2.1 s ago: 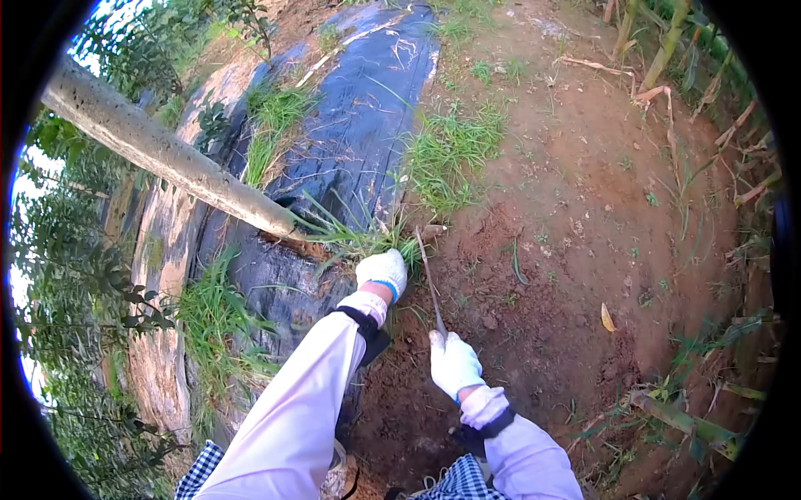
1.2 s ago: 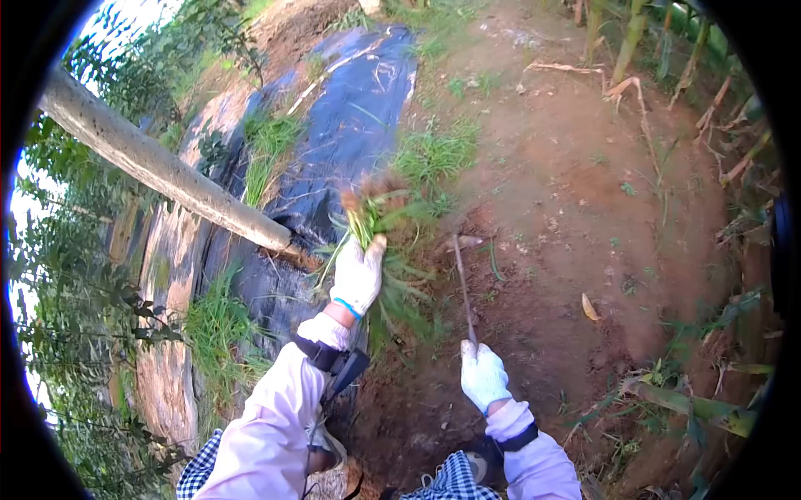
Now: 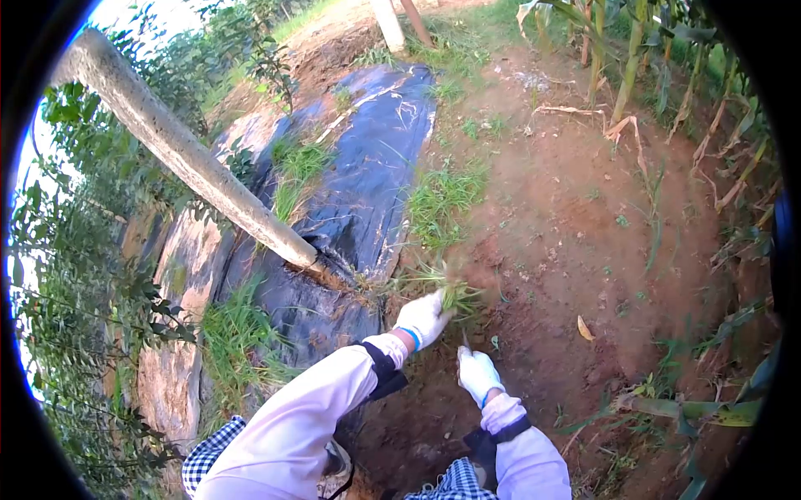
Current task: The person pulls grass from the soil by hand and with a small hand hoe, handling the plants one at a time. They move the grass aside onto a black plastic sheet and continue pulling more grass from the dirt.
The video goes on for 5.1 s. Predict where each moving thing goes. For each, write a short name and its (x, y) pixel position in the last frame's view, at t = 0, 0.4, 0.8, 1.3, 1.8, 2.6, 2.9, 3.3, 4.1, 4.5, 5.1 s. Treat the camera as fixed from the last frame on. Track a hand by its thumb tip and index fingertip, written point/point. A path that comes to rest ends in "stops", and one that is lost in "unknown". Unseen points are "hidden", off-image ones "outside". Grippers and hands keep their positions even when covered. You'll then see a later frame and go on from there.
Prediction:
small hand hoe: (463, 332) (522, 320) (580, 334) stops
large grass clump with roots: (446, 292) (309, 160) (292, 156) stops
small handful of weed sprigs: hidden hidden hidden hidden hidden hidden hidden hidden (407, 335) (430, 327) (466, 293)
left hand: (450, 324)/(448, 307) (320, 159)/(310, 166) (380, 331)/(379, 309) (377, 319)/(375, 309) (373, 304)/(372, 299) (391, 327)/(386, 317) (388, 321)/(385, 314) (383, 324)/(383, 316) (401, 344)/(403, 335) (429, 329)/(433, 315) (461, 303)/(463, 280)
right hand: (463, 347)/(461, 364) (513, 360)/(513, 373) (559, 364)/(559, 375) (558, 366)/(558, 380) stops

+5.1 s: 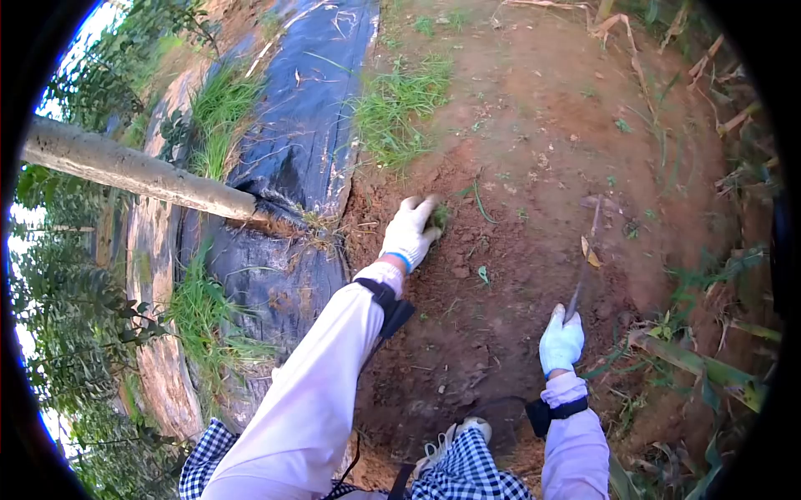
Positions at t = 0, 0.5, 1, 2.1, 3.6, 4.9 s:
small hand hoe: (587, 256) (585, 257) (584, 256) hidden (605, 233) (590, 138)
small handful of weed sprigs: (439, 217) (430, 202) (435, 207) (455, 291) hidden hidden
bunch of long green grass: (397, 112) (397, 112) (397, 112) (397, 112) (397, 112) (382, 102)
left hand: (434, 232)/(433, 202) (428, 213)/(425, 198) (434, 218)/(426, 201) (459, 299)/(461, 289) (258, 175)/(255, 170) (381, 120)/(381, 124)

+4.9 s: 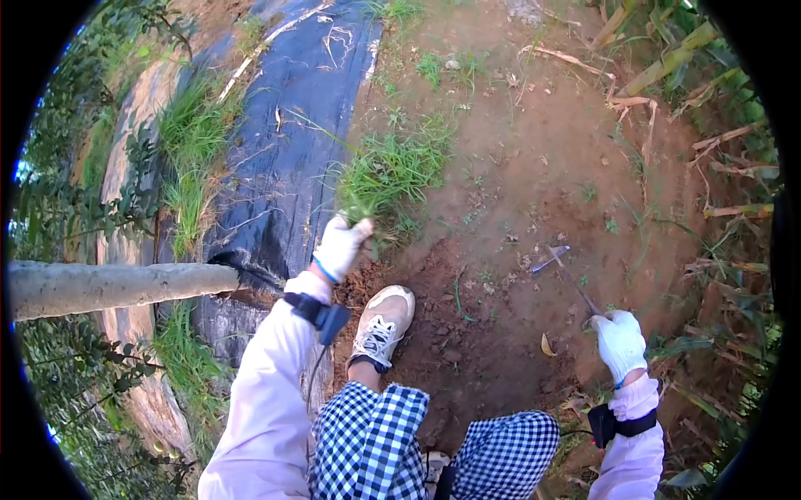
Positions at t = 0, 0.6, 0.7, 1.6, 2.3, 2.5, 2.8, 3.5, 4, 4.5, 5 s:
small hand hoe: (576, 285) (571, 281) (571, 279) (557, 267) (560, 270) stops
bunch of long green grass: (376, 190) (388, 215) (359, 204) (355, 215) (374, 195) (373, 194) (348, 225) (308, 173) (357, 179) (360, 197) (377, 178)
left hand: (375, 224)/(373, 222) (388, 237)/(391, 225) (364, 230)/(364, 220) (354, 237)/(349, 215) (375, 212)/(374, 202) (370, 211)/(366, 204) (351, 232)/(353, 227) (314, 176)/(310, 171) (358, 191)/(346, 171) (360, 210)/(351, 194) (386, 186)/(386, 179)
right hand: (599, 320)/(604, 322) (595, 316)/(602, 320) (595, 316)/(603, 320) (582, 295)/(591, 305) (582, 298)/(590, 309) (581, 300)/(590, 311) (587, 304)/(595, 314) stops

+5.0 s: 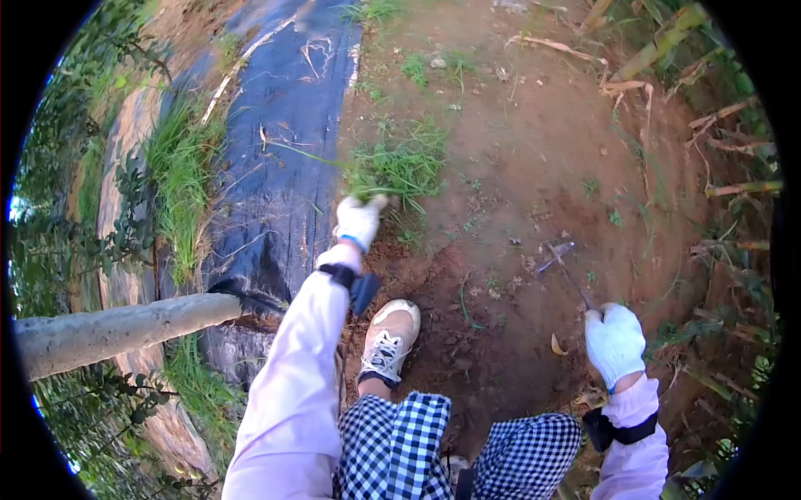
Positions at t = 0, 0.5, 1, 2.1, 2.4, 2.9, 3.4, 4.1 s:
bunch of long green grass: (370, 191) (434, 236) (441, 230) (489, 224) (500, 198) (508, 195) (504, 255) (434, 179)
left hand: (380, 199)/(380, 191) (414, 247)/(418, 226) (424, 238)/(423, 224) (473, 242)/(478, 222) (498, 218)/(498, 204) (505, 214)/(502, 200) (487, 268)/(491, 253) (420, 197)/(417, 189)

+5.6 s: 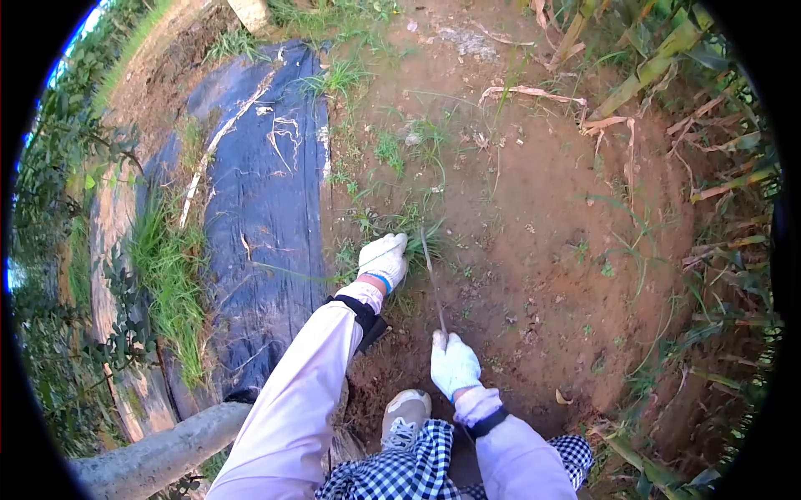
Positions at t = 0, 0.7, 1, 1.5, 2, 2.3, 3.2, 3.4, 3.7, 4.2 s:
small hand hoe: (433, 285) (447, 289) (468, 304) (430, 291) (419, 300) (423, 320) (411, 345) (405, 310) (377, 305) (439, 306)
bunch of long green grass: (417, 245) (432, 248) (439, 333) (414, 255) (410, 283) (409, 291) (394, 333) (379, 308) (370, 290) (440, 281)
left hand: (406, 254)/(401, 249) (417, 244)/(418, 240) (417, 312)/(416, 309) (398, 260)/(401, 255) (394, 275)/(389, 267) (390, 293)/(388, 292) (373, 329)/(368, 328) (360, 307)/(358, 302) (348, 283)/(346, 281) (397, 296)/(404, 287)
right hand: (441, 334)/(448, 345) (446, 336)/(452, 349) (464, 355)/(467, 366) (438, 343)/(445, 355) (433, 350)/(440, 361) (435, 370)/(446, 378) (426, 385)/(435, 395) (418, 360)/(428, 370) (396, 349)/(408, 361) (447, 352)/(448, 366)

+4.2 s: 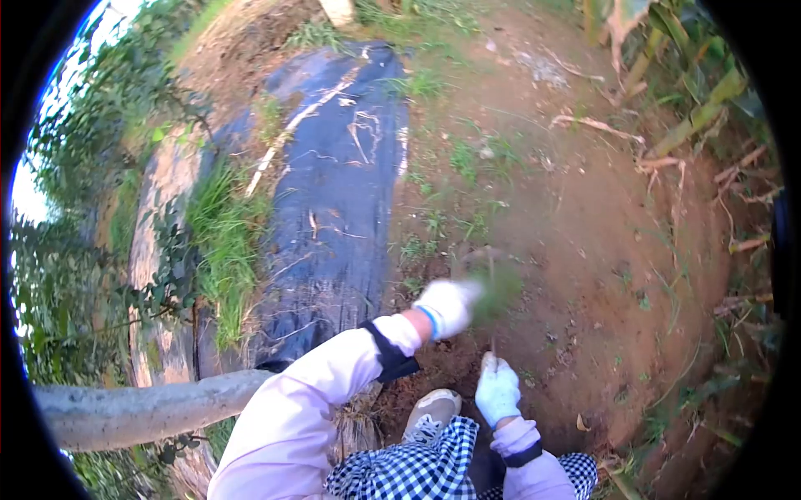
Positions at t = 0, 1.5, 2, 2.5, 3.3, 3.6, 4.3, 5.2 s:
small hand hoe: (492, 310) (601, 358) (603, 357) (603, 356) (601, 353) stops
bunch of long green grass: (493, 290) (253, 166) stops
small tuft of leafy weeds: (433, 222) (433, 222) (438, 219) (438, 222) (427, 184) (397, 157) (409, 141) (432, 176)
left hand: (457, 293)/(464, 286) (400, 256)/(399, 247) (436, 227)/(432, 215) (436, 236)/(432, 212) (428, 189)/(420, 169) (410, 161)/(406, 154) (427, 154)/(418, 149) (440, 187)/(441, 177)
right hand: (492, 355)/(488, 370) (630, 376)/(631, 376) (631, 379)/(632, 378) (635, 384)/(635, 382) (631, 383)/(632, 383) (634, 384)/(634, 383) (636, 385)/(635, 385) (631, 379)/(633, 378)

